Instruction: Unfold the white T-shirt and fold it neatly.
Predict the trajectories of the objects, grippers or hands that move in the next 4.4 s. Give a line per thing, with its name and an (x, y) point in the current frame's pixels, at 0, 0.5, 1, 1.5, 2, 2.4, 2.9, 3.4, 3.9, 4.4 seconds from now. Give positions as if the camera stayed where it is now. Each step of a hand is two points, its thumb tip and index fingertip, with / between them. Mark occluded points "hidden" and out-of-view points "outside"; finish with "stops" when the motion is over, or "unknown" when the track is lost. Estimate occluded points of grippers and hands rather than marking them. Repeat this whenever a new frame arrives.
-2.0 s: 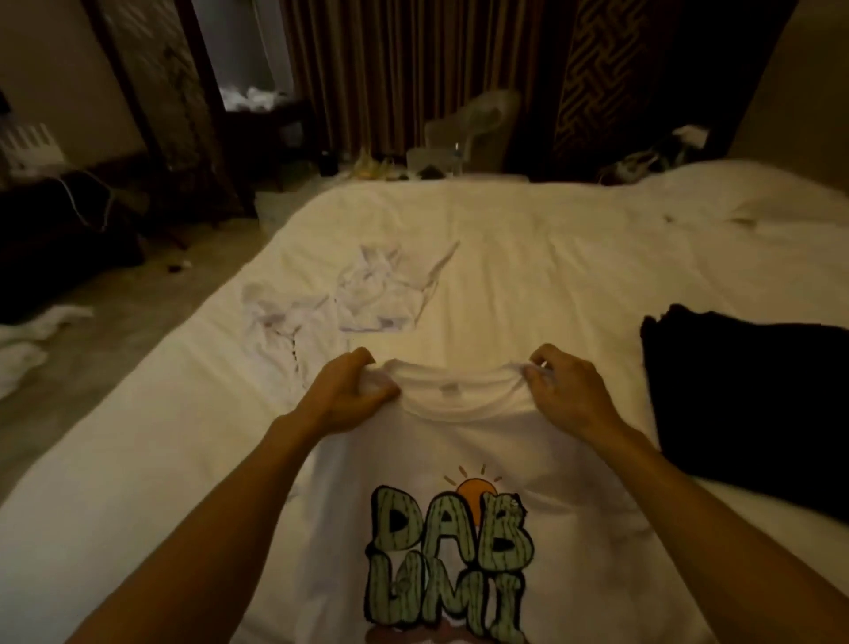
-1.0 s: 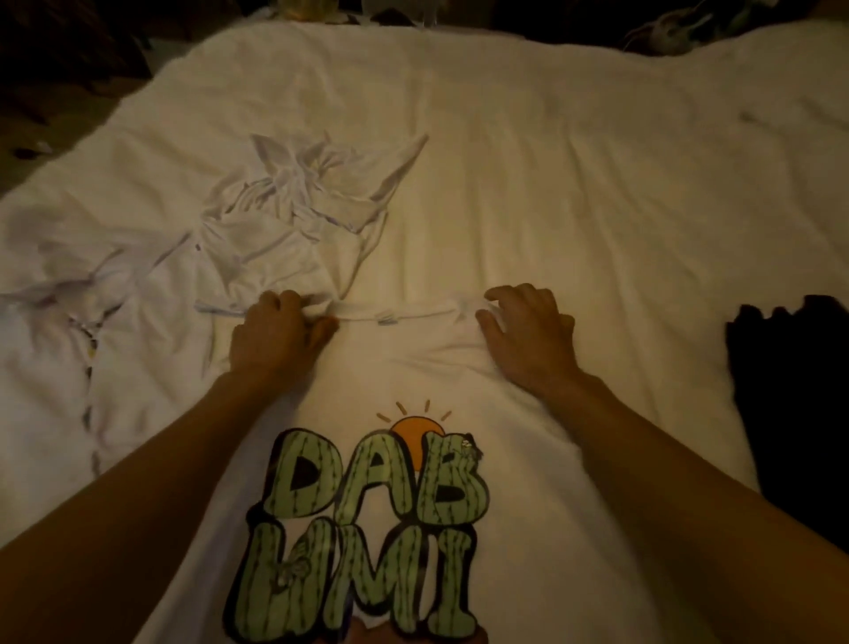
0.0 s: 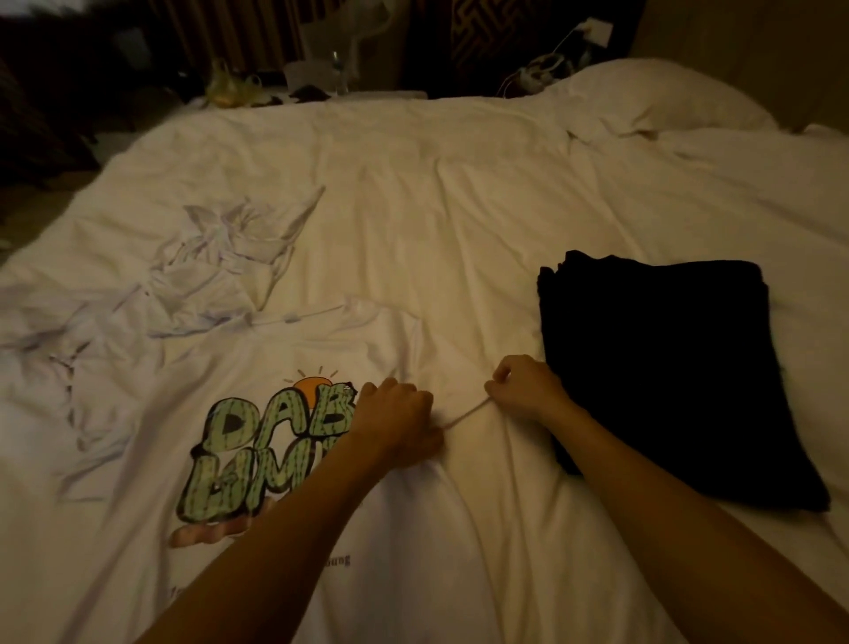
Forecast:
white T-shirt with green lettering: (279, 491) (277, 477) (283, 477) (277, 480) (274, 513) (274, 505) (230, 496) (258, 493) (273, 492) (241, 497)
left hand: (441, 425)/(420, 413) (512, 370)/(493, 383) (490, 339)/(486, 340) (458, 350)/(445, 322) (196, 406)/(183, 386) (75, 495)/(55, 490) outside (45, 455)/(31, 466) (73, 464)/(44, 458) outside
right hand: (487, 382)/(496, 381) (539, 320)/(540, 323) (526, 310)/(524, 299) (481, 351)/(488, 318) (273, 403)/(276, 373) (85, 502)/(89, 474) (91, 438)/(107, 423) (35, 465)/(38, 438) (77, 432)/(81, 433) (78, 397)/(79, 399)

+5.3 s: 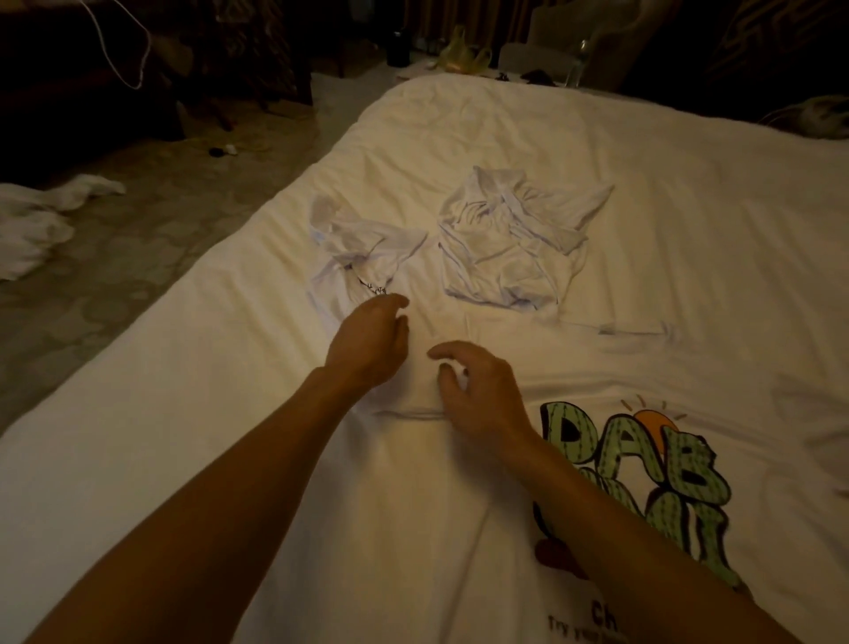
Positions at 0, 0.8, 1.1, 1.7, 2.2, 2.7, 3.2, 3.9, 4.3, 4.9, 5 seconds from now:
white T-shirt with green lettering: (634, 538) (607, 535) (607, 535) (637, 578) (667, 636) outside outside outside outside (654, 592) (656, 591)
left hand: (403, 317)/(402, 301) (480, 386)/(448, 326) (496, 544)/(454, 477) outside outside outside outside outside (320, 590)/(315, 548) (369, 333)/(358, 323) (370, 330)/(361, 318)
right hand: (446, 367)/(430, 350) (499, 392)/(526, 346) (612, 597)/(622, 515) outside outside outside outside outside outside (361, 423)/(367, 416) (356, 414)/(363, 416)

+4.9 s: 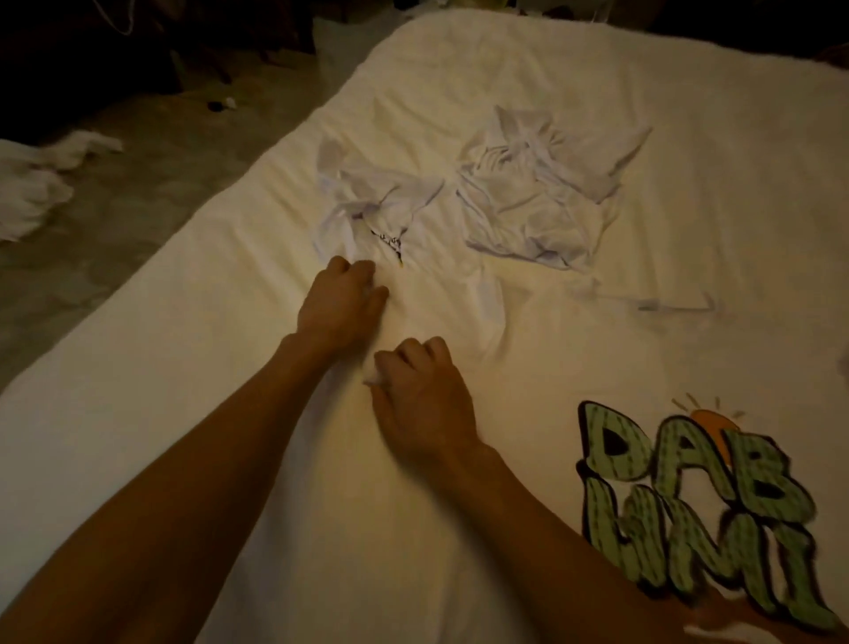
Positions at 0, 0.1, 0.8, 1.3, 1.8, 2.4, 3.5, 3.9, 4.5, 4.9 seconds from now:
white T-shirt with green lettering: (690, 558) (691, 556) (691, 570) (716, 580) (660, 571) (673, 571) (773, 510) outside (697, 575) (672, 571)
left hand: (384, 286)/(371, 276) (385, 283)/(375, 271) (347, 290)/(340, 298) (554, 226)/(544, 241) (582, 340)/(560, 319) (663, 343)/(641, 294) outside outside (777, 394)/(742, 340) (766, 407)/(731, 347)
right hand: (378, 381)/(384, 373) (371, 371)/(379, 373) (367, 380)/(370, 384) (601, 358)/(608, 371) (603, 412)/(591, 379) (752, 405)/(744, 385) outside outside (825, 411)/(822, 373) (791, 421)/(805, 384)

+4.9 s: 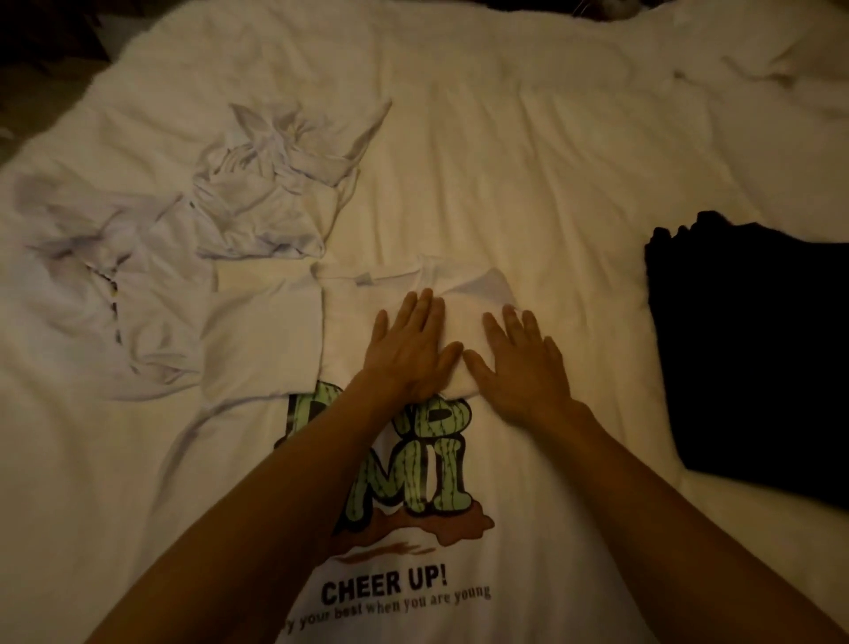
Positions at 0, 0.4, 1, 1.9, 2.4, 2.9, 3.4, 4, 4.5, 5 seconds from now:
white T-shirt with green lettering: (378, 505) (378, 505) (388, 536) outside outside (388, 618) (395, 444) (398, 390) (396, 383) (388, 392)
left hand: (456, 340)/(435, 295) (377, 430)/(354, 371) outside outside outside outside (153, 346)/(157, 352) (225, 279)/(211, 275) (170, 412)/(160, 448) (154, 493)/(157, 525)
right hand: (471, 348)/(491, 311) (511, 448)/(534, 391) outside outside outside (779, 578)/(776, 571) (596, 327)/(592, 334) (543, 264)/(545, 277) (579, 400)/(597, 438) (597, 475)/(605, 498)

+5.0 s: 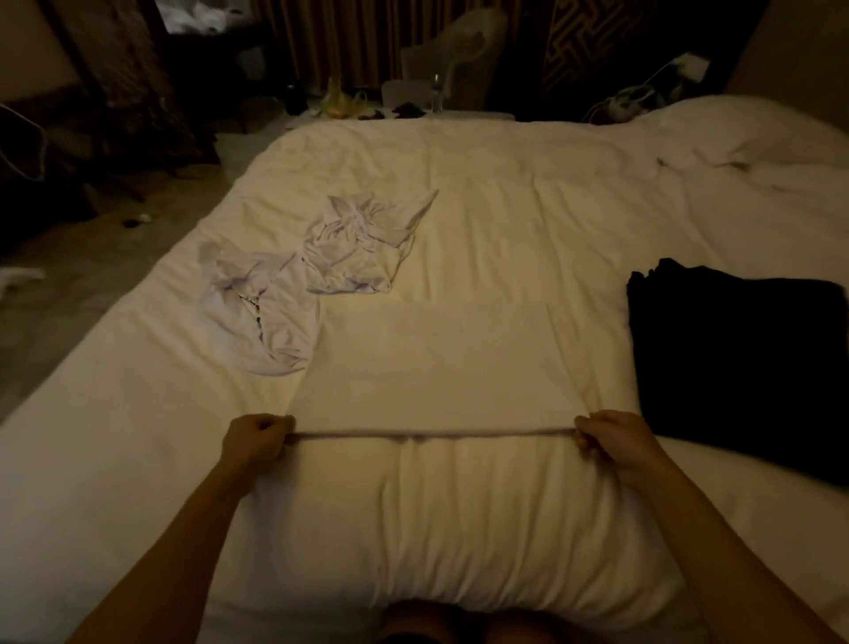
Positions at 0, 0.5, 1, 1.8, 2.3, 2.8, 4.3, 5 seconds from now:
white T-shirt with green lettering: (435, 369) (449, 429) (455, 449) (454, 448) (462, 442) (509, 445) (526, 458) (596, 463)
left hand: (291, 421)/(293, 439) (282, 503)/(284, 526) (276, 521)/(270, 531) (322, 376)/(299, 409) (323, 359)/(316, 373) (479, 319)/(474, 340) (463, 526)/(453, 530) (538, 392)/(540, 380)
right hand: (577, 427)/(581, 439) (621, 502)/(623, 518) (630, 520)/(646, 525) (287, 560)/(300, 528) (315, 516)/(319, 525) (539, 496)/(550, 513) (645, 556)/(646, 548) (831, 455)/(832, 423)

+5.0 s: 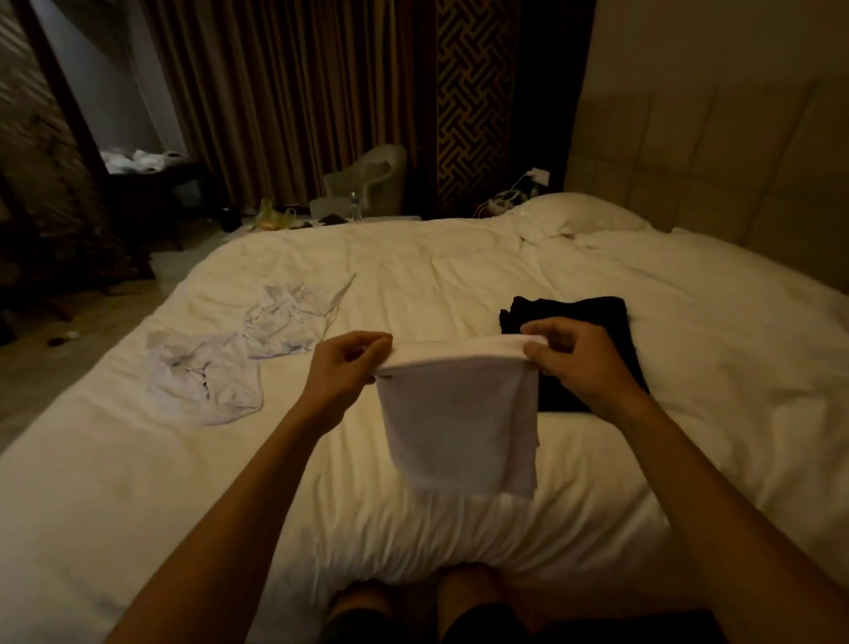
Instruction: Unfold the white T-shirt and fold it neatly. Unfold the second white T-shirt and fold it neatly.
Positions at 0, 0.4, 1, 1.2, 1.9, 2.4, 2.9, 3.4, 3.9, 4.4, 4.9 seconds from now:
white T-shirt with green lettering: (459, 414) (462, 434) (452, 318) (452, 265) (458, 373) (469, 372) stops
white T-shirt with cartoon print: (203, 377) (203, 377) (203, 377) (203, 377) (203, 377) (203, 377) (203, 377) (216, 385) (227, 431) (246, 417) (317, 410)
left hand: (386, 343)/(389, 339) (418, 356)/(414, 346) (415, 267)/(409, 257) (416, 254)/(412, 245) (426, 393)/(419, 389) (340, 404)/(333, 399) (192, 411)/(179, 401) (211, 429)/(204, 412) (212, 492)/(213, 486) (218, 429)/(215, 436) (330, 363)/(339, 337)
right hand: (526, 346)/(522, 330) (512, 357)/(509, 344) (487, 260)/(485, 250) (492, 247)/(490, 237) (503, 391)/(497, 382) (410, 385)/(408, 378) (244, 421)/(244, 406) (251, 414)/(258, 414) (306, 465)/(309, 463) (338, 414)/(350, 428) (316, 343)/(297, 349)

